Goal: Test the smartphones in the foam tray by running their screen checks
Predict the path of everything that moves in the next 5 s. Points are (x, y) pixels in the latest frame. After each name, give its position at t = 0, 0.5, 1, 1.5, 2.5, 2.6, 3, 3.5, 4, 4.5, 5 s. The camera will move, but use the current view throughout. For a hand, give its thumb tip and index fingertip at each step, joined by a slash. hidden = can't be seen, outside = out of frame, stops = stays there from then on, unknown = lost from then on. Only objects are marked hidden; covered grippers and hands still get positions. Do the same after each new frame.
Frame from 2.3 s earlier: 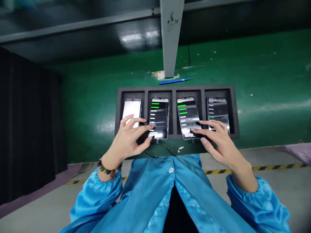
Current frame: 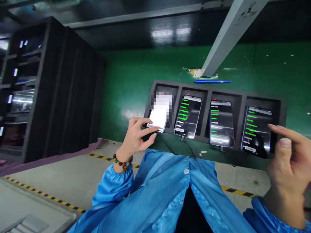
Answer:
short black USB cable: (166, 144) (166, 144) (166, 144) (166, 144) (166, 144) (166, 144) (166, 144) (166, 144) (166, 144) (165, 143) (162, 157)
short black USB cable: (190, 148) (190, 148) (190, 148) (184, 141) (227, 155) (226, 154) (223, 158) outside (204, 71) (207, 77) (207, 77)
short black USB cable: (229, 155) (229, 155) (229, 155) (229, 155) (227, 151) (226, 150) (224, 158) outside (204, 71) (214, 76) (214, 76)
left hand: (154, 134)/(158, 130) (157, 125)/(162, 118) (150, 118)/(154, 110) (149, 89)/(154, 89) (146, 88)/(152, 90) (146, 87)/(152, 90) (145, 88)/(152, 90) (146, 88)/(152, 90) (149, 95)/(152, 90) (152, 131)/(149, 135) (159, 131)/(156, 135)

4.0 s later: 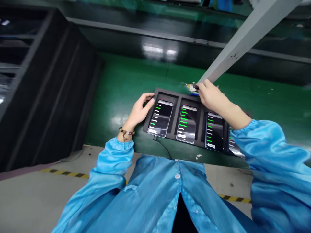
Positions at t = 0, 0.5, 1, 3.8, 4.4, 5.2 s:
black foam tray with four smartphones: (200, 124) (200, 124) (200, 124) (192, 125) (202, 123) (202, 123)
short black USB cable: (164, 146) (165, 148) (164, 163) (196, 92) stops
short black USB cable: (196, 87) (205, 91) stops
left hand: (153, 101)/(154, 97) (155, 135)/(150, 140) (163, 135)/(157, 140) unknown
right hand: (197, 91)/(195, 87) (240, 121)/(236, 112) (266, 133)/(257, 125) (254, 135)/(245, 132) (222, 147)/(214, 138) (228, 143)/(221, 132)

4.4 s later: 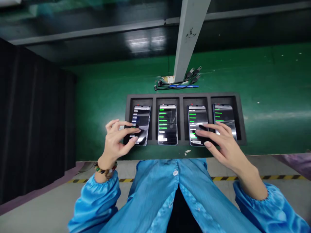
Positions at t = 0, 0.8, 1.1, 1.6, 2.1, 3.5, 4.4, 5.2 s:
left hand: (137, 135)/(139, 130) (135, 125)/(137, 120) (132, 126)/(135, 120) (128, 126)/(135, 124) (130, 124)/(136, 118) (157, 130)/(161, 122) (160, 136)/(165, 129) (127, 126)/(136, 121)
right hand: (206, 142)/(198, 133) (212, 136)/(204, 125) (233, 131)/(225, 119) (244, 132)/(234, 122) (239, 127)/(233, 114) (244, 131)/(229, 127) (204, 133)/(194, 128) (178, 128)/(169, 120)

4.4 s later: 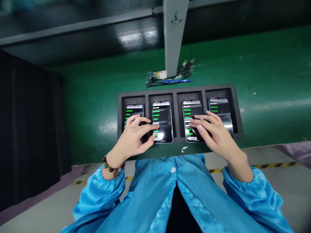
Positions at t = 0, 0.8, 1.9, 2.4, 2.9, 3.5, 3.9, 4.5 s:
left hand: (154, 135)/(159, 128) (118, 127)/(128, 121) (118, 136)/(127, 132) (118, 140)/(126, 135) (118, 136)/(127, 129) (117, 144)/(127, 135) (111, 129)/(120, 121) (115, 123)/(118, 114)
right hand: (198, 129)/(188, 125) (172, 126)/(162, 119) (170, 121)/(162, 114) (170, 120)/(161, 113) (170, 122)/(160, 114) (189, 126)/(177, 121) (212, 129)/(201, 124) (209, 129)/(198, 124)

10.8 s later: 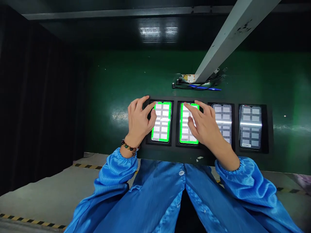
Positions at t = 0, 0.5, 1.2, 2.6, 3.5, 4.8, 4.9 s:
left hand: (152, 110)/(156, 104) (158, 113)/(162, 106) (155, 134)/(162, 131) (154, 137)/(160, 132) (152, 132)/(155, 126) (162, 126)/(166, 118) (161, 126)/(165, 117)
right hand: (192, 119)/(185, 104) (194, 120)/(188, 105) (200, 141)/(188, 133) (204, 139)/(194, 132) (195, 133)/(186, 124) (192, 127)/(183, 119) (194, 126)/(185, 118)

